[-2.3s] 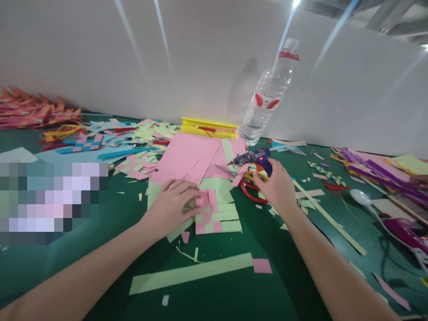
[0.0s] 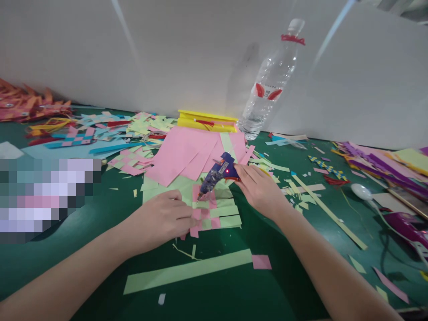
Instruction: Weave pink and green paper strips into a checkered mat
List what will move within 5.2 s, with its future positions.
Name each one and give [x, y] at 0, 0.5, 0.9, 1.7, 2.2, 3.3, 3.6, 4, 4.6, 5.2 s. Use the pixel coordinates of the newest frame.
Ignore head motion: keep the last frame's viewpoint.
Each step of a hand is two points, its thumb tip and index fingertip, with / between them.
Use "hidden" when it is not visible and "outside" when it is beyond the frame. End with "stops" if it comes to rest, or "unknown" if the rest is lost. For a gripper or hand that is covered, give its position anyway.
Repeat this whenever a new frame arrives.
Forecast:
blue hot glue gun: [220, 173] [219, 172] [220, 171] [286, 140] [284, 154] [286, 157] stops
red and yellow scissors: [248, 176] [248, 176] [248, 176] [248, 176] [248, 176] [253, 167] [243, 187] [238, 199] [236, 197] [236, 195]
pink paper strip: [245, 160] [245, 160] [245, 160] [245, 160] [245, 160] [243, 152] [249, 171] [244, 178] stops
left hand: [195, 219]/[187, 233] [195, 219]/[186, 232] [195, 219]/[185, 231] [190, 203]/[197, 198] [200, 221]/[199, 224] [199, 224]/[193, 227] [196, 219]/[195, 221] stops
right hand: [237, 182]/[232, 167] [235, 183]/[231, 167] [234, 184]/[232, 167] [281, 154]/[296, 143] [280, 157]/[291, 160] [255, 176]/[255, 171] [251, 192]/[247, 177] [248, 202]/[243, 185] [245, 201]/[238, 187] [244, 198]/[237, 185]

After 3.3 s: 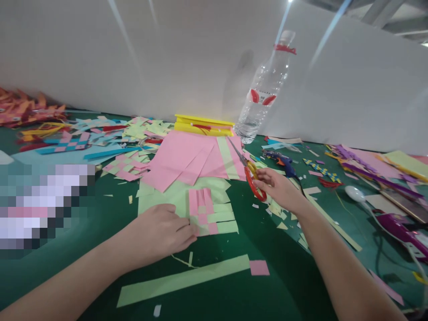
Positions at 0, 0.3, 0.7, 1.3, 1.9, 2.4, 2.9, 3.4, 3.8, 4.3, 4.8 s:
red and yellow scissors: [249, 171] [240, 192] [235, 204] [232, 202] [232, 200] [235, 195] [234, 199] [245, 176] stops
pink paper strip: [239, 158] [245, 177] [240, 184] [238, 184] [237, 183] [238, 182] [236, 185] [247, 175] [243, 196] stops
left hand: [196, 230]/[190, 234] [193, 226]/[192, 227] [192, 228]/[192, 227] [192, 227]/[190, 230] [192, 226]/[190, 230] [192, 227]/[190, 231] [192, 227]/[190, 231] [195, 225]/[193, 227] [187, 215]/[190, 215] [194, 238]/[194, 229] [197, 229]/[198, 227]
right hand: [252, 181]/[252, 175] [247, 196]/[243, 181] [245, 206]/[240, 190] [242, 205]/[235, 191] [241, 203]/[234, 189] [242, 198]/[237, 186] [242, 201]/[235, 189] [251, 183]/[252, 172] [253, 181]/[255, 174] stops

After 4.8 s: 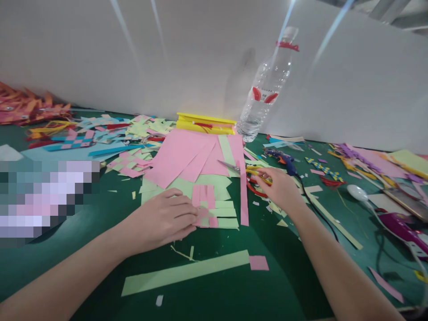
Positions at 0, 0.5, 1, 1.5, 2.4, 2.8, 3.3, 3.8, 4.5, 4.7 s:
blue hot glue gun: [283, 159] [283, 159] [283, 159] [283, 159] [280, 156] [280, 156] [284, 146] [260, 143] [225, 179] [222, 181]
woven pink and green paper mat: [211, 208] [204, 189] [199, 194] [200, 201] [200, 203] [200, 203] [199, 202] stops
left hand: [198, 224]/[199, 223] [178, 186]/[181, 187] [177, 181]/[177, 180] [183, 196]/[185, 193] [194, 209]/[193, 201] [204, 229]/[203, 213] [204, 224]/[198, 220] [187, 190]/[183, 203] [181, 183]/[178, 196] [180, 182]/[176, 196]
right hand: [256, 177]/[256, 173] [256, 176]/[256, 171] [259, 176]/[258, 171] [279, 167]/[277, 161] [278, 162]/[294, 162] [277, 161]/[294, 161] [284, 153]/[298, 152] [260, 155]/[271, 146] [237, 191]/[241, 176] [237, 193]/[238, 178]

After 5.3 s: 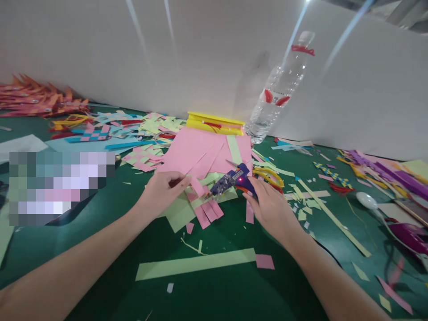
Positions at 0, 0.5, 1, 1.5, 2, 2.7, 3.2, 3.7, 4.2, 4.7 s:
blue hot glue gun: [233, 179] [232, 181] [233, 181] [234, 182] [245, 177] [293, 154] [287, 155] stops
red and yellow scissors: [260, 176] [260, 176] [260, 176] [260, 176] [260, 176] [260, 176] [260, 176] [260, 176] [262, 178] [248, 188]
pink paper strip: [249, 203] [249, 203] [249, 203] [249, 203] [249, 203] [249, 203] [249, 203] [249, 203] [253, 195] [249, 216]
left hand: [191, 179]/[186, 191] [191, 180]/[185, 192] [192, 180]/[185, 193] [193, 180]/[186, 193] [197, 185]/[191, 198] [195, 186]/[186, 202] [196, 188]/[180, 204] [197, 189]/[181, 207] [194, 186]/[191, 188] [195, 191]/[197, 190]
right hand: [246, 193]/[246, 179] [245, 194]/[246, 180] [247, 194]/[246, 179] [245, 197]/[249, 180] [249, 191]/[258, 173] [290, 163]/[305, 159] [283, 158]/[297, 162] [264, 179]/[266, 174] [264, 182]/[265, 175] [255, 192]/[249, 181]

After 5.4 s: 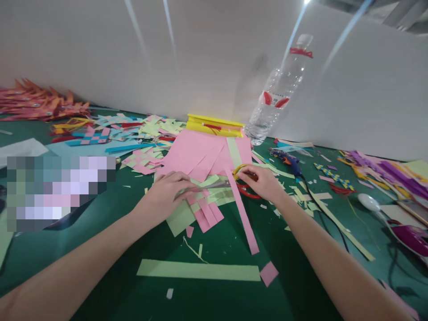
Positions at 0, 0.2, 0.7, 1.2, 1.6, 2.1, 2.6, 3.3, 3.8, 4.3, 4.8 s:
red and yellow scissors: [235, 183] [235, 186] [234, 188] [235, 190] [236, 192] [236, 188] [237, 189] [235, 190] [238, 195] [236, 188] [244, 191]
pink paper strip: [243, 211] [245, 214] [244, 216] [246, 217] [247, 220] [246, 213] [247, 214] [245, 217] [248, 221] [246, 215] [256, 219]
left hand: [190, 190]/[198, 190] [189, 189]/[197, 191] [194, 196]/[199, 193] [196, 199]/[198, 195] [196, 200]/[199, 194] [198, 202]/[199, 193] [202, 211]/[201, 195] [197, 202]/[200, 195] stops
right hand: [239, 174]/[239, 179] [238, 177]/[237, 182] [236, 179]/[235, 184] [236, 182]/[235, 186] [238, 184]/[237, 189] [240, 179]/[241, 184] [241, 179]/[241, 184] [236, 183]/[236, 186] [238, 187]/[238, 191] [239, 180]/[237, 186] [246, 181]/[245, 184]

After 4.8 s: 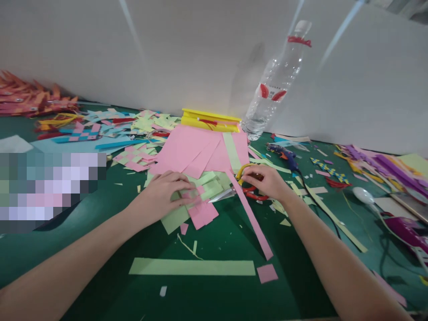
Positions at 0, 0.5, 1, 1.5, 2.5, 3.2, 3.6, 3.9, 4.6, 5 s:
red and yellow scissors: [239, 187] [250, 173] [247, 176] [251, 179] stops
pink paper strip: [251, 215] [253, 202] [246, 202] [239, 176] [239, 176] [239, 176] [239, 176] [239, 176] [241, 217] [228, 218]
left hand: [192, 197]/[195, 192] [190, 193]/[195, 187] [192, 196]/[198, 189] [197, 210]/[202, 199] [201, 230]/[193, 229] [201, 226]/[192, 230] [202, 226]/[193, 230] [202, 226]/[192, 231] [193, 193]/[190, 195] [196, 200]/[194, 199]
right hand: [242, 177]/[241, 180] [255, 164]/[254, 169] [254, 178]/[253, 175] [220, 211]/[223, 205] [219, 214]/[220, 208] [217, 209]/[217, 201] [218, 204]/[218, 206] [221, 197]/[221, 201] [218, 194]/[213, 195] [212, 195]/[205, 193]

